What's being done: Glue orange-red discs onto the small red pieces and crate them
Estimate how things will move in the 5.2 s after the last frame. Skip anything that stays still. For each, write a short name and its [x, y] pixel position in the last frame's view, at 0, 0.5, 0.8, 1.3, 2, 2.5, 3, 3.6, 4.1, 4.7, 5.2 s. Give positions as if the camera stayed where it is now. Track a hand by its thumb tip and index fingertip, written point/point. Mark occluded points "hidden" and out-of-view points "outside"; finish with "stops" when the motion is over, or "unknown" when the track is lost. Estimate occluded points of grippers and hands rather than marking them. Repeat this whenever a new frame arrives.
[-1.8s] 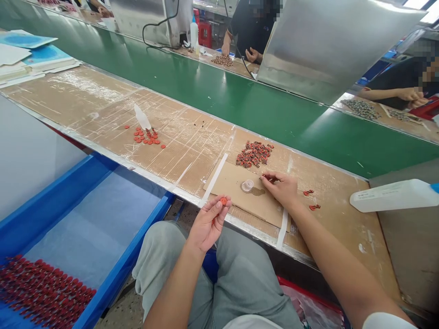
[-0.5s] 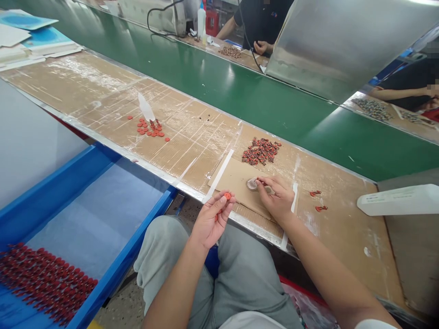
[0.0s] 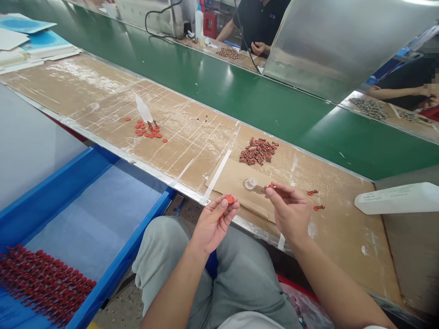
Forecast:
small red piece: [270, 187] [244, 204] [241, 204] [239, 202] [241, 207] [239, 204] [242, 207] [243, 204] [246, 207] [250, 206] [322, 209]
orange-red disc: [230, 199] [233, 205] [231, 203] [231, 202] [233, 206] [231, 204] [234, 207] [234, 206] [239, 209] [241, 209] [312, 209]
left hand: [227, 201]/[229, 196] [231, 206]/[233, 200] [229, 205]/[232, 199] [229, 205]/[231, 199] [232, 210]/[232, 202] [229, 208]/[228, 205] [235, 212]/[233, 208] [235, 213]/[232, 206] [239, 215]/[238, 213] [243, 217]/[242, 213] [233, 207]/[232, 201]
right hand: [266, 191]/[272, 183] [244, 213]/[248, 203] [241, 212]/[245, 202] [240, 211]/[242, 201] [240, 212]/[242, 205] [237, 211]/[240, 203] [239, 210]/[244, 204] [239, 207]/[245, 202] [242, 207]/[246, 196] [247, 211]/[253, 205] [318, 211]/[328, 206]

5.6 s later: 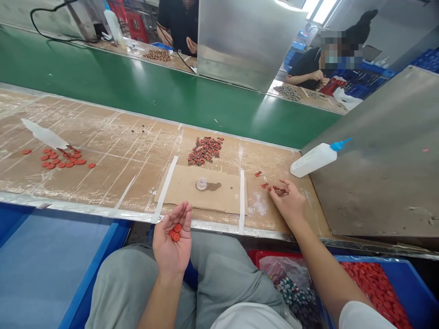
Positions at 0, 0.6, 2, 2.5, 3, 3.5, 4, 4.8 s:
small red piece: hidden hidden hidden hidden hidden [221, 150] [218, 153] [217, 164]
orange-red disc: hidden hidden [201, 225] [193, 222] [183, 213] [174, 211] stops
left hand: [168, 215]/[179, 206] [169, 217]/[180, 206] [198, 223]/[206, 216] [198, 226]/[193, 213] [181, 215]/[180, 208] [173, 214]/[171, 207] stops
right hand: [272, 189]/[279, 181] [278, 194]/[287, 183] [210, 227]/[200, 199] [206, 226]/[192, 222] [207, 200]/[204, 182] [215, 154]/[217, 151] [213, 157]/[215, 152] [212, 167]/[210, 164]

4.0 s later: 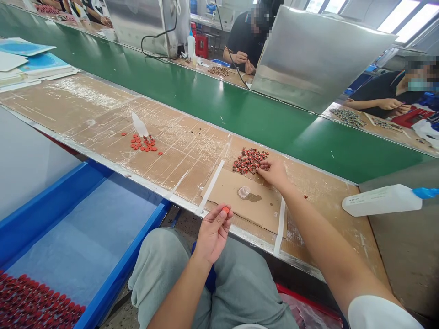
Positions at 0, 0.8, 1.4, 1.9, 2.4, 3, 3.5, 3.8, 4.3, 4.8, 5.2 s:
small red piece: [263, 166] [263, 177] [256, 188] [251, 190] [252, 191] [254, 203] [245, 216] [239, 219] stops
orange-red disc: [226, 209] [226, 210] [227, 210] [227, 209] [227, 209] [232, 216] [230, 220] stops
left hand: [225, 212]/[223, 205] [225, 213]/[223, 206] [226, 213]/[224, 206] [226, 214]/[223, 205] [225, 213]/[223, 205] [232, 219]/[230, 211] [230, 223]/[229, 214] [230, 225]/[229, 214] [230, 224]/[227, 214] [231, 229]/[228, 217] [232, 229]/[227, 216]
right hand: [257, 169]/[260, 164] [258, 178]/[255, 175] [254, 192]/[254, 185] [250, 193]/[247, 188] [250, 192]/[250, 188] [257, 202]/[255, 199] [245, 223]/[249, 214] [241, 225]/[245, 217] [239, 225]/[242, 217] [238, 228]/[240, 221] [238, 228]/[241, 222]

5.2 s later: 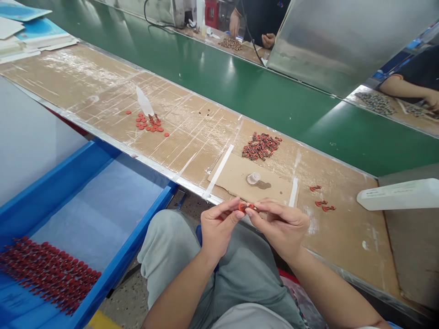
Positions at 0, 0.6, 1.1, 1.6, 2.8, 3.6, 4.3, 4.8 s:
small red piece: [250, 207] [253, 207] [257, 206] [255, 204] [262, 210] [346, 220] [337, 217] [337, 217]
orange-red disc: [242, 207] [244, 207] [247, 207] [246, 207] [251, 212] [337, 218] [332, 216] [332, 216]
handful of orange-red discs: hidden hidden hidden hidden hidden hidden [237, 219] [244, 228]
left hand: [243, 213]/[238, 200] [246, 216]/[241, 209] [248, 215]/[246, 210] [248, 214]/[246, 209] [253, 223]/[251, 216] [244, 203]/[241, 199] [229, 198]/[246, 194] [237, 204]/[261, 200]
right hand: [248, 213]/[254, 207] [249, 212]/[256, 207] [252, 209]/[259, 205] [251, 208]/[258, 201] [258, 216]/[271, 206] [342, 221]/[351, 217] [330, 232]/[337, 224] [246, 238]/[249, 223]

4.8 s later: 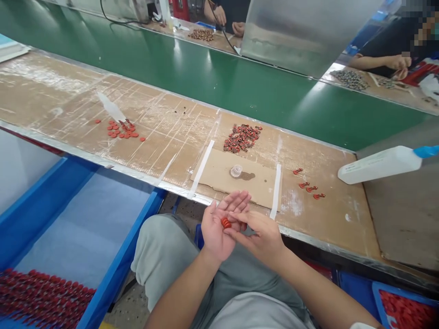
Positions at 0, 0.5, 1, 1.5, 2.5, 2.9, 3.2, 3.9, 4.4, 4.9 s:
orange-red disc: hidden [230, 221] [228, 217] [225, 218] [206, 177] [172, 155] [146, 140] stops
orange-red disc: hidden hidden hidden hidden hidden hidden hidden [157, 211] [196, 214] [211, 214]
handful of orange-red discs: [226, 222] [220, 221] [219, 220] [218, 221] [196, 219] [151, 218] [142, 218] [152, 220] [183, 226] hidden
left hand: [217, 200]/[239, 192] [214, 200]/[233, 195] [212, 200]/[230, 194] [204, 198]/[230, 189] [183, 200]/[195, 193] [137, 204]/[142, 204] [128, 205]/[132, 203] [130, 203]/[146, 181] [179, 205]/[186, 195] [210, 224]/[211, 208]
right hand: [230, 232]/[230, 216] [234, 226]/[236, 212] [235, 222]/[235, 218] [226, 229]/[222, 218] [201, 184]/[208, 151] [168, 162]/[166, 145] [144, 145]/[143, 130] [167, 216]/[149, 205] [200, 221]/[202, 204] [213, 220]/[212, 216]

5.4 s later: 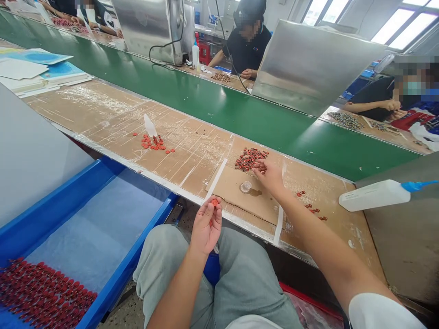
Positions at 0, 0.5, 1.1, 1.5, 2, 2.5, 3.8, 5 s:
orange-red disc: [215, 202] [216, 200] [220, 199] [220, 199] [218, 199] [218, 199] [229, 209] [226, 209]
small red piece: [259, 166] [256, 166] [265, 175] [255, 180] [253, 180] [253, 181] [239, 208] [233, 209]
left hand: [212, 204]/[211, 199] [214, 203]/[213, 197] [218, 203]/[217, 196] [219, 203]/[217, 196] [217, 201]/[217, 196] [217, 202]/[216, 196] [228, 212]/[228, 205] [228, 214]/[226, 206]
right hand: [254, 169]/[255, 162] [255, 169]/[253, 166] [262, 176]/[262, 173] [254, 183]/[253, 178] [252, 184]/[250, 179] [252, 184]/[251, 180] [240, 215]/[244, 206] [234, 216]/[234, 208]

